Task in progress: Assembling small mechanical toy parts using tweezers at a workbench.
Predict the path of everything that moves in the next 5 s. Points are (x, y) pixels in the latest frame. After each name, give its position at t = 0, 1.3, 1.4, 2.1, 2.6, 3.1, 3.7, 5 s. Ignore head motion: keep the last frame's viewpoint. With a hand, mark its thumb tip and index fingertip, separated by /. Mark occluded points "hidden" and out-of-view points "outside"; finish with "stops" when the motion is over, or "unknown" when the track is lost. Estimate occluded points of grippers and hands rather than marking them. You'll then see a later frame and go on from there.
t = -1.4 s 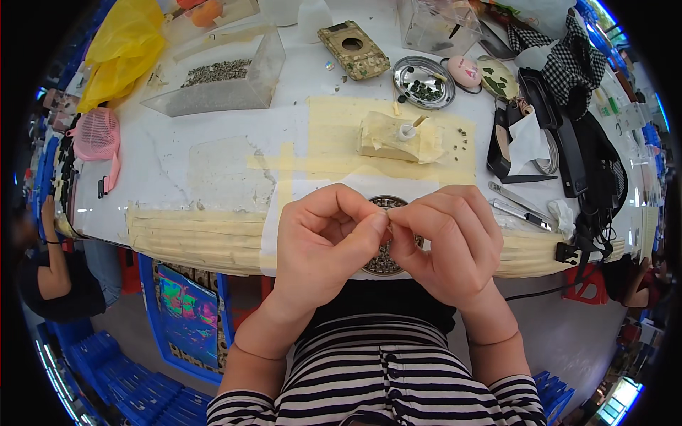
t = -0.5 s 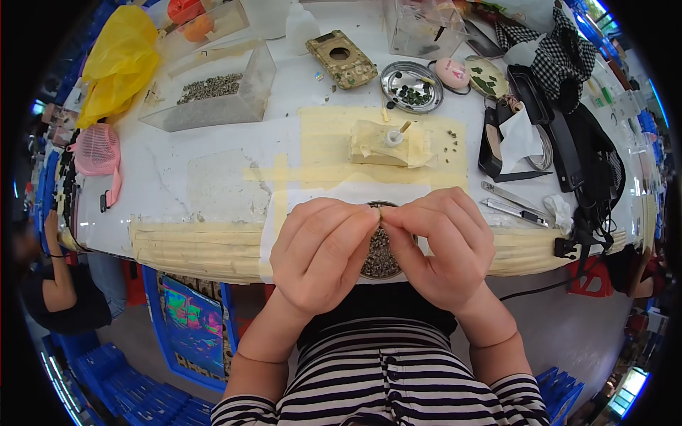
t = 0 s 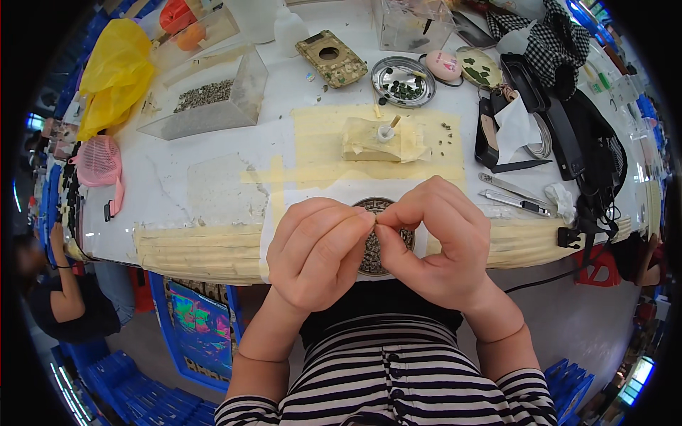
left hand: (359, 220)/(365, 210) (367, 229)/(367, 219) (369, 230)/(368, 223) (372, 235)/(370, 230) (370, 236)/(366, 232) (371, 232)/(366, 230) (369, 230)/(366, 229) (360, 225)/(373, 219)
right hand: (384, 229)/(390, 220) (388, 222)/(386, 207) (390, 224)/(387, 210) (396, 230)/(393, 217) (397, 226)/(394, 222) (391, 225)/(391, 217) (390, 231)/(389, 214) (391, 230)/(395, 221)

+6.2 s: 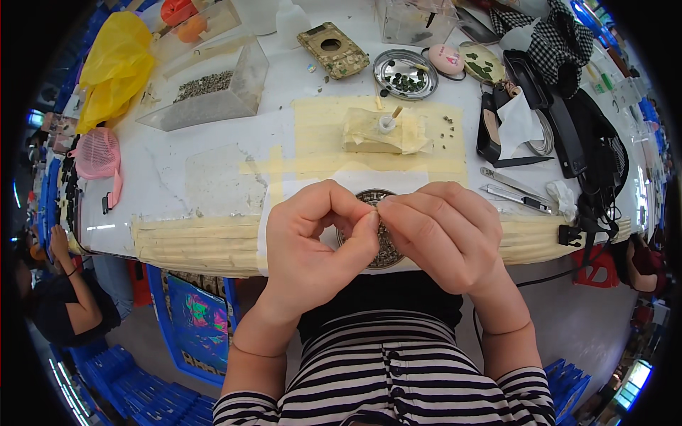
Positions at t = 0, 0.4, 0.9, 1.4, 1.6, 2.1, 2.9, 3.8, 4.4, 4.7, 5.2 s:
tiny tan toy part: (376, 209) (386, 212) (387, 209) (383, 208) (369, 206) (345, 211) (334, 218) (377, 206) (381, 213) (383, 213) (379, 204)
left hand: (373, 220)/(368, 221) (383, 222)/(375, 219) (364, 220)/(379, 212) (374, 221)/(369, 212) (359, 214)/(359, 206) (330, 213)/(333, 212) (327, 218)/(327, 215) (370, 216)/(368, 206) (370, 223)/(375, 211) (372, 222)/(376, 211) (368, 213)/(376, 205)
right hand: (397, 217)/(399, 208) (393, 212)/(399, 207) (394, 220)/(399, 214) (401, 207)/(403, 204) (431, 200)/(435, 193) (443, 212)/(443, 205) outside (393, 216)/(396, 201) (393, 219)/(391, 206) (391, 217)/(388, 203) (392, 212)/(397, 197)

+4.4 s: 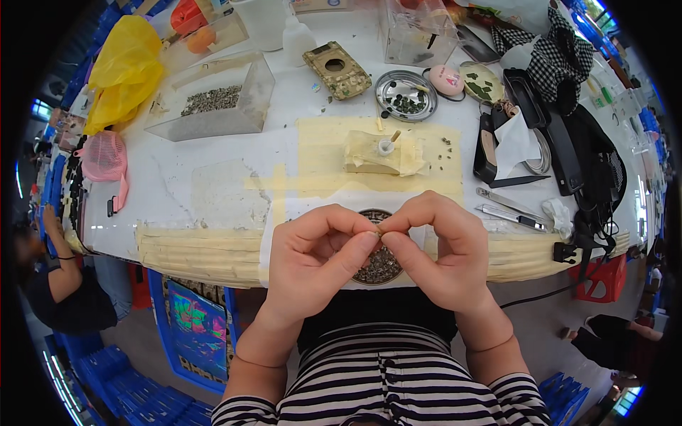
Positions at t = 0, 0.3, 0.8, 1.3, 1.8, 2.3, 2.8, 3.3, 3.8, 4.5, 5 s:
tiny tan toy part: (378, 232) (381, 232) (377, 224) (378, 232) (381, 232) (381, 233) (370, 231) (327, 230) (323, 221) stops
left hand: (368, 241)/(372, 230) (369, 240)/(373, 230) (366, 232)/(374, 224) (372, 243)/(377, 226) (371, 244)/(376, 226) (368, 243)/(376, 228) (363, 240)/(368, 225) (318, 234)/(317, 227) (314, 232)/(313, 224) (302, 233)/(301, 217) (415, 230)/(422, 218)
right hand: (390, 238)/(388, 226) (388, 237)/(385, 223) (389, 231)/(393, 217) (387, 238)/(390, 227) (389, 233)/(394, 225) (391, 235)/(395, 224) (443, 216)/(449, 207) (451, 222)/(458, 217) (458, 211)/(466, 208) (488, 207)/(496, 205) (515, 216)/(520, 217)

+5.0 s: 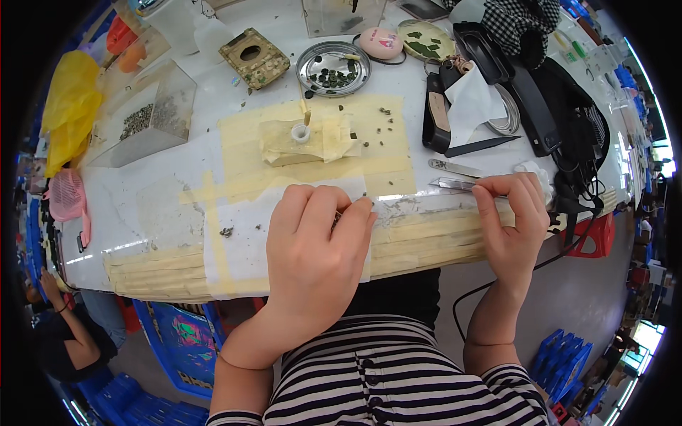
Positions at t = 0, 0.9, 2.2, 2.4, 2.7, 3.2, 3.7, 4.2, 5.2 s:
silver metal tweezers: (460, 169) (464, 171) (428, 247) (415, 245) (413, 253) (400, 272) (410, 280) (403, 286) (475, 212)
tiny tan toy part: (258, 227) hidden hidden hidden (305, 235) (304, 228) (309, 239) (305, 234) (301, 237)
left hand: (360, 219)/(364, 205) (253, 220)/(253, 216) (269, 238)/(272, 182) (274, 242)/(276, 179) (278, 242)/(276, 176) (280, 234)/(273, 170) (284, 245)/(298, 220) (280, 245)/(300, 229) (288, 246)/(293, 226)
right hand: (481, 187)/(488, 188) (485, 176)/(487, 165) (363, 279)/(365, 247) (345, 275)/(342, 245) (336, 278)/(332, 248) (326, 296)/(326, 258) (326, 298)/(325, 260) (325, 304)/(320, 267) (430, 204)/(435, 190)

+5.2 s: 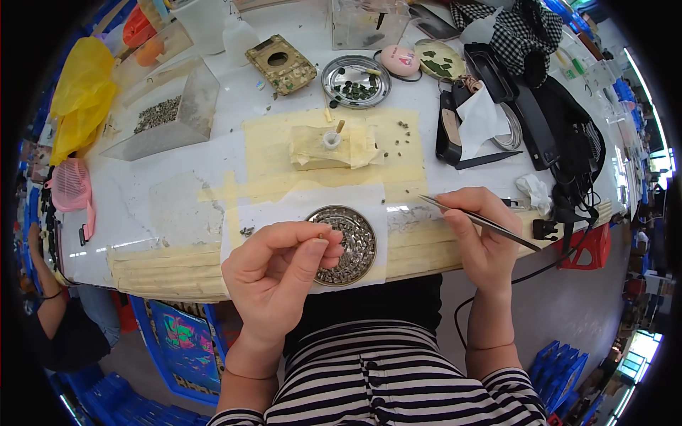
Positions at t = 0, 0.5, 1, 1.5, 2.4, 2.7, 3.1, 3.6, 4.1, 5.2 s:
silver metal tweezers: (481, 220) (467, 219) (440, 257) (428, 271) (421, 208) (422, 187) (437, 210) (436, 214) (431, 215) (426, 205)
tiny tan toy part: (323, 237) (324, 234) (340, 219) (326, 214) (331, 222) (334, 220) (341, 235) (343, 243) (339, 237) (337, 235)
left hand: (315, 244)/(321, 226) (317, 239)/(322, 224) (328, 223)/(338, 212) (308, 215)/(330, 205) (306, 215)/(331, 204) (307, 217)/(329, 205) (324, 237)/(338, 225) (329, 247)/(345, 241) (325, 241)/(340, 235) (324, 240)/(341, 236)
right hand: (443, 211)/(447, 198) (425, 210)/(431, 197) (375, 264)/(380, 238) (368, 286)/(369, 244) (414, 196)/(376, 208) (416, 168)/(373, 194) (439, 197)/(394, 201) (426, 215)/(389, 214) (418, 214)/(382, 214) (420, 198)/(380, 209)

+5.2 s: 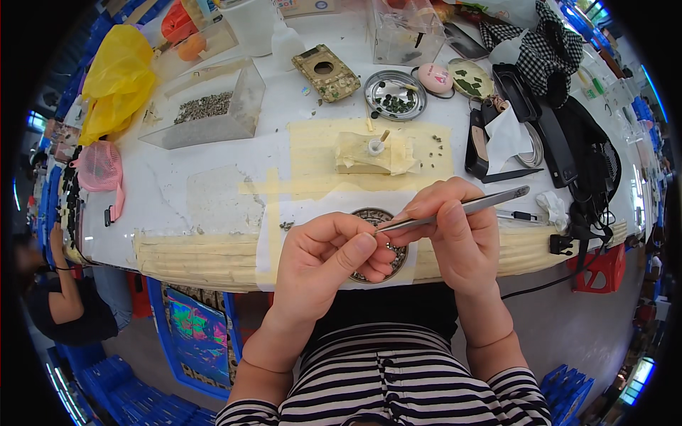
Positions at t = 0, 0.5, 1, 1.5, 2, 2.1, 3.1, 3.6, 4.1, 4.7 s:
silver metal tweezers: (456, 210) (473, 183) (463, 164) (460, 163) (461, 188) (444, 201) (427, 201) stops
tiny tan toy part: (374, 233) (363, 230) (356, 229) (358, 232) (354, 228) (354, 227) (348, 222) stops
left hand: (362, 237)/(377, 235) (353, 231)/(364, 226) (345, 229)/(356, 224) (346, 232)/(360, 226) (342, 229)/(356, 223) (343, 227)/(357, 224) (335, 224)/(351, 225) unknown
right hand: (452, 203)/(415, 211) (461, 172)/(430, 169) (443, 152)/(421, 147) (438, 150)/(420, 146) (460, 186)/(425, 173) (447, 201)/(409, 194) (420, 196)/(387, 199) (422, 191)/(387, 199) stops

